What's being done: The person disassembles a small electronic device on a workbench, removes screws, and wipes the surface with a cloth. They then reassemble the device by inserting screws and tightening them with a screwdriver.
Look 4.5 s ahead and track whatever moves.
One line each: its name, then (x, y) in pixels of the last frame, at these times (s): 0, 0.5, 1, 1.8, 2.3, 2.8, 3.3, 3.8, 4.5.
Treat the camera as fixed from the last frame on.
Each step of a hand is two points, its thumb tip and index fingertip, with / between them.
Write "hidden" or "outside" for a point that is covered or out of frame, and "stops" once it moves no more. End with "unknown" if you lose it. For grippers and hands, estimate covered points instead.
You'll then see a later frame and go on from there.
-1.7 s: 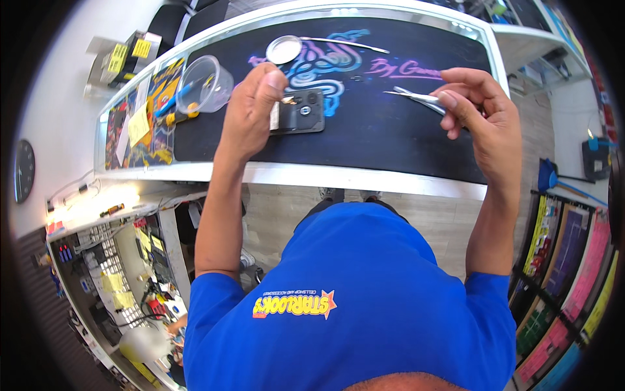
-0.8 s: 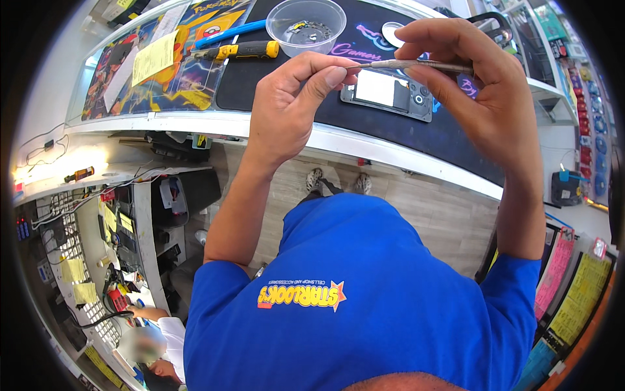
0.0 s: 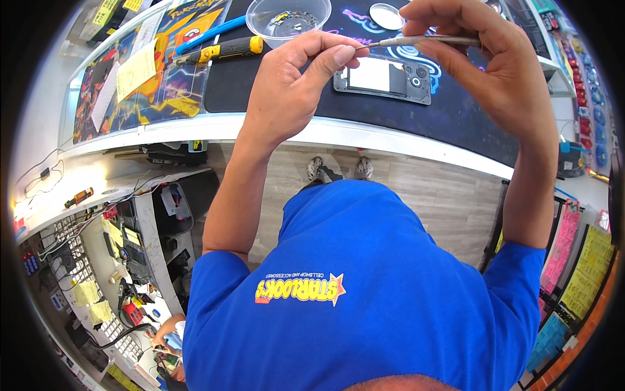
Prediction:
silver precision screwdriver: (422, 40) (404, 40) (348, 40) (341, 42) (345, 42) (343, 44) (357, 19) (532, 116) (506, 104)
tiny screw: (364, 46) (362, 51) (339, 54) hidden hidden hidden hidden hidden hidden
left hand: (349, 52)/(359, 49) (349, 59)/(351, 50) (331, 62)/(336, 45) (355, 98)/(333, 42) (357, 99)/(336, 42) (359, 98)/(338, 46) (357, 91)/(333, 41) (432, 67)/(423, 60) (450, 88)/(442, 82)
right hand: (413, 40)/(401, 6) (401, 34)/(390, 16) (359, 23)/(350, 19) (344, 25)/(332, 13) (343, 27)/(335, 12) (345, 30)/(335, 17) (379, 6)/outside (540, 121)/(539, 110) (508, 107)/(505, 90)

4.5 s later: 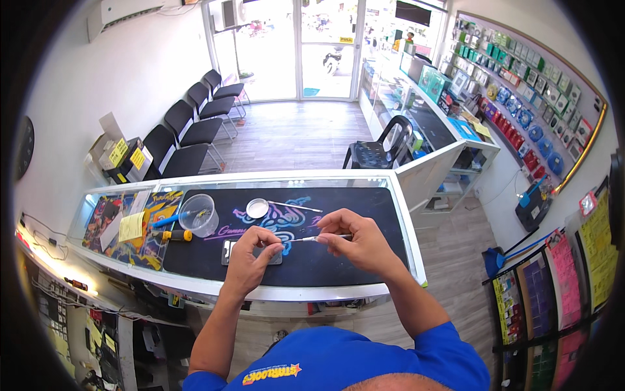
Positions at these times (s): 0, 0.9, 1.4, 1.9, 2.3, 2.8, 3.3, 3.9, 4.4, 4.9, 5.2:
silver precision screwdriver: (320, 239) (233, 249) (231, 246) (230, 250) (229, 248) (220, 251) (223, 251) (221, 252) (226, 232) (385, 242) (387, 240)
tiny screw: (284, 242) (223, 257) (235, 251) (234, 255) hidden hidden hidden hidden hidden hidden hidden
left hand: (280, 247)/(276, 245) (221, 261)/(225, 256) (236, 254)/(237, 249) (232, 259)/(238, 252) (240, 266)/(235, 241) (242, 266)/(235, 241) (242, 265)/(236, 241) (241, 265)/(236, 240) (235, 260)/(230, 238) (297, 230)/(296, 226) (297, 231)/(294, 226)
right hand: (320, 240)/(320, 228) (231, 250)/(231, 236) (229, 238)/(223, 227) (227, 239)/(222, 231) (232, 235)/(225, 230) (217, 236)/(217, 232) (223, 239)/(224, 233) (219, 239)/(222, 236) (224, 217)/(227, 205) (389, 241)/(392, 234) (394, 240)/(393, 234)

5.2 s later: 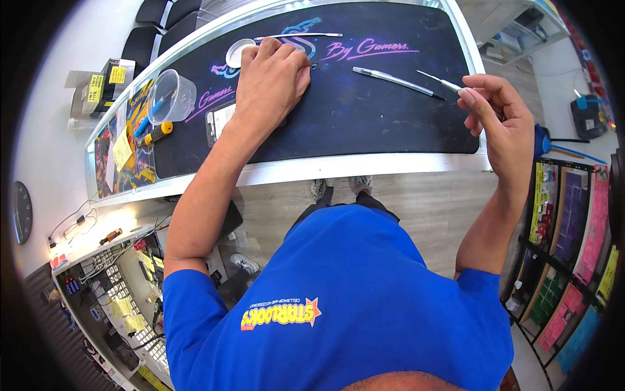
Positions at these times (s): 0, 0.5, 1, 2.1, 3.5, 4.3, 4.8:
silver precision screwdriver: (456, 89) (339, 87) (190, 131) (201, 116) (206, 116) (204, 122) (203, 122)
tiny screw: hidden (255, 101) (184, 139) (214, 116) hidden hidden hidden
left hand: (307, 69)/(302, 63) (251, 107)/(248, 103) (181, 148)/(183, 137) (221, 114)/(223, 106) (240, 134)/(217, 97) (239, 138)/(217, 102) (238, 138)/(217, 104)
right hand: (467, 92)/(465, 80) (346, 89)/(342, 67) (196, 137)/(190, 125) (200, 104)/(201, 100) (195, 108)/(195, 94) (196, 112)/(206, 103) (197, 107)/(206, 100)

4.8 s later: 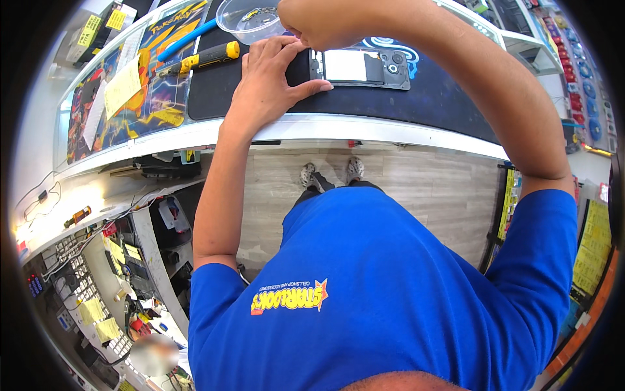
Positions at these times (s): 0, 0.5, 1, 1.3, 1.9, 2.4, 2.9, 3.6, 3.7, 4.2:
silver precision screwdriver: (314, 54) (419, 42) (502, 54) (516, 109) (512, 102) (507, 100) (481, 86) (401, 69) (396, 69) (345, 58)
left hand: (327, 89)/(305, 46) (321, 88)/(300, 46) (412, 53)/(410, 47) (412, 55)/(414, 49) (407, 51)/(408, 44) (412, 48)/(411, 42) (409, 30)/(396, 33) (326, 82)/(316, 67) (323, 84)/(313, 69) (318, 71)/(310, 60)
right hand: (322, 33)/(327, 32) (315, 39)/(311, 38) (506, 58)/(503, 51) (520, 113)/(516, 107) (516, 106)/(511, 100) (512, 105)/(507, 98) (485, 89)/(480, 84) (411, 79)/(407, 63) (406, 78)/(401, 63) (384, 59)/(364, 53)

